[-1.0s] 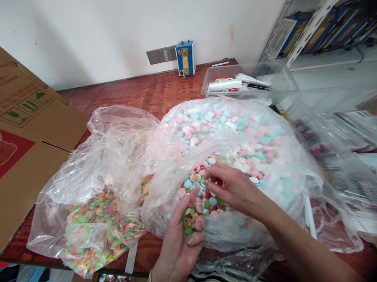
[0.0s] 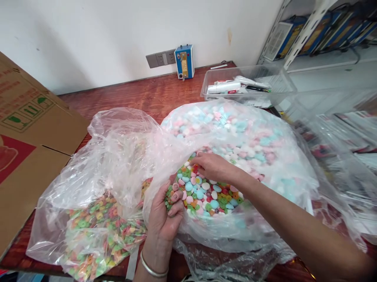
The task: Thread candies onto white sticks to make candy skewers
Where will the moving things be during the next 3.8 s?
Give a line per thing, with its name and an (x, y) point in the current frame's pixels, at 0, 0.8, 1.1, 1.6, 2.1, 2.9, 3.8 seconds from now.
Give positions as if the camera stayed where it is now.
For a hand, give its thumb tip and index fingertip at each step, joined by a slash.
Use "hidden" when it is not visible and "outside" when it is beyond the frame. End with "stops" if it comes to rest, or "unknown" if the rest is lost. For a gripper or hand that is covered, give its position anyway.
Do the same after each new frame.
handful of colorful ring candies: (171, 197) (187, 206) (196, 211) (195, 216) (186, 211) (157, 209) (167, 223)
left hand: (171, 184)/(174, 175) (186, 187)/(192, 182) (194, 191)/(199, 190) (193, 191)/(200, 188) (184, 195)/(189, 186) (159, 196)/(158, 194) (166, 208)/(171, 196)
right hand: (200, 167)/(193, 168) (199, 171)/(209, 178) (201, 170)/(202, 175) (204, 182)/(202, 185) (207, 184)/(206, 186) (203, 177)/(200, 176) (185, 236)/(187, 239)

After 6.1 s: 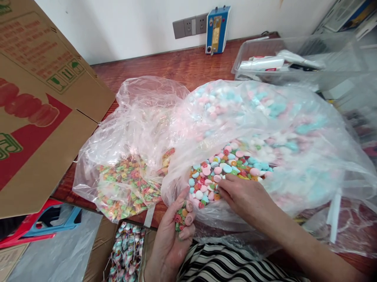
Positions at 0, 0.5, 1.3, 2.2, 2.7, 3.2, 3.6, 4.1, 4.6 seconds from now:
handful of colorful ring candies: (181, 218) (194, 223) (200, 223) (199, 222) (199, 221) (200, 222) (190, 189) (172, 171) (183, 179)
left hand: (182, 200)/(187, 188) (195, 200)/(202, 198) (201, 201)/(207, 204) (199, 201)/(207, 199) (199, 200)/(206, 199) (200, 201)/(207, 200) (189, 174)/(194, 168) (173, 159)/(173, 157) (184, 164)/(186, 161)
right hand: (221, 188)/(223, 193) (225, 188)/(220, 187) (216, 186)/(216, 186) (234, 199)/(233, 204) (228, 195)/(225, 196) (249, 181)/(241, 178) (208, 182)/(204, 177) (228, 180)/(228, 183) (214, 169)/(213, 172)

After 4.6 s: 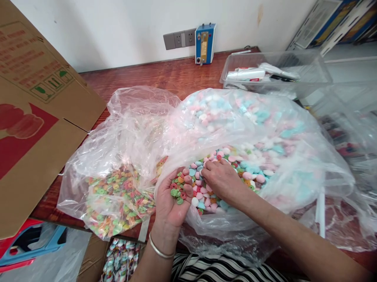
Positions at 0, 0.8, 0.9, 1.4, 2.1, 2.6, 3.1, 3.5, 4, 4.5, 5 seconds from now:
handful of colorful ring candies: (178, 188) (178, 191) (188, 194) (177, 186) (180, 186) (158, 175) (165, 180) (189, 203) (165, 192) (180, 205) (169, 178)
large plastic bag of pastel candies: (247, 159) (247, 159) (248, 162) (245, 160) (245, 160) (248, 161) (247, 159) (246, 160) (250, 159) (248, 160) (252, 166)
left hand: (179, 172)/(181, 169) (179, 176)/(183, 173) (189, 179)/(194, 175) (177, 175)/(178, 174) (179, 174)/(180, 173) (161, 166)/(155, 165) (165, 169)/(164, 168) (188, 188)/(192, 180) (165, 180)/(163, 178) (181, 186)/(187, 178) (168, 168)/(171, 161)
right hand: (209, 175)/(208, 178) (200, 165)/(198, 172) (190, 160)/(187, 164) (215, 194)/(217, 197) (215, 166)/(219, 176) (198, 166)/(198, 171) (210, 190)/(208, 194) (197, 171)/(192, 172) (215, 189)/(214, 195) (193, 168)/(193, 172) (195, 125)/(188, 122)

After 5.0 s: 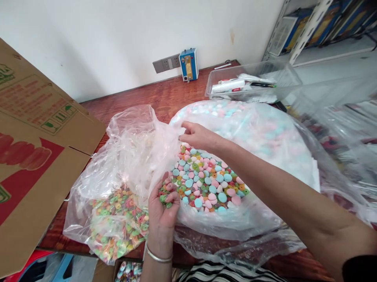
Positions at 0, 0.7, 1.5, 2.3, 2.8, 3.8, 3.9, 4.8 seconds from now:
handful of colorful ring candies: (166, 191) (157, 184) (158, 184) (152, 188) (151, 198) (181, 219) (188, 212) (161, 170)
large plastic bag of pastel candies: (240, 171) (238, 166) (237, 167) (233, 163) (238, 160) (235, 167) (235, 167) (238, 170)
left hand: (165, 181)/(167, 174) (157, 173)/(155, 171) (157, 173)/(156, 172) (152, 176)/(150, 175) (151, 185)/(149, 184) (180, 200)/(186, 189) (187, 191)/(191, 182) (162, 158)/(155, 156)

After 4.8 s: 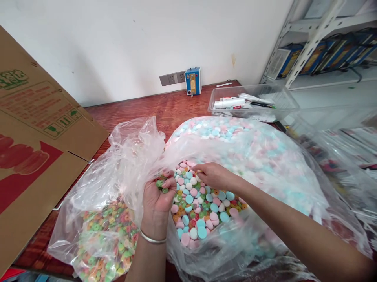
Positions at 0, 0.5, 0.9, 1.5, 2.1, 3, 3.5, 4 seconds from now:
handful of colorful ring candies: (162, 184) (161, 174) (163, 179) (171, 195) (206, 214) outside outside outside
large plastic bag of pastel candies: (242, 190) (238, 185) (239, 183) (242, 191) (240, 185) (240, 185) (234, 189) (233, 215)
left hand: (164, 171)/(157, 170) (163, 165)/(156, 163) (165, 167)/(159, 165) (176, 182)/(170, 179) (204, 194)/(205, 196) (118, 275)/(115, 272) (111, 265)/(110, 256) (111, 273)/(110, 276)
right hand: (198, 171)/(191, 172) (191, 167)/(185, 170) (184, 159)/(183, 161) (210, 185)/(210, 191) (216, 187)/(200, 196) (153, 271)/(144, 268) (170, 198)/(171, 200) unknown

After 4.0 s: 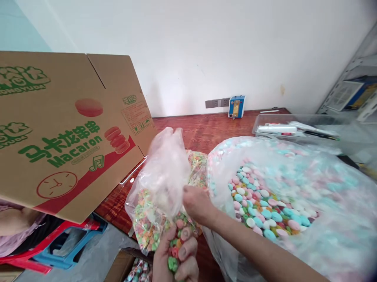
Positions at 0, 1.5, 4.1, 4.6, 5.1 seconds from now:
handful of colorful ring candies: (175, 253) (182, 212) hidden hidden hidden
clear plastic bag of ring candies: hidden (164, 205) (178, 227) (176, 213) (175, 202)
left hand: (179, 228)/(180, 227) (180, 196)/(180, 195) (198, 199)/(198, 192) unknown

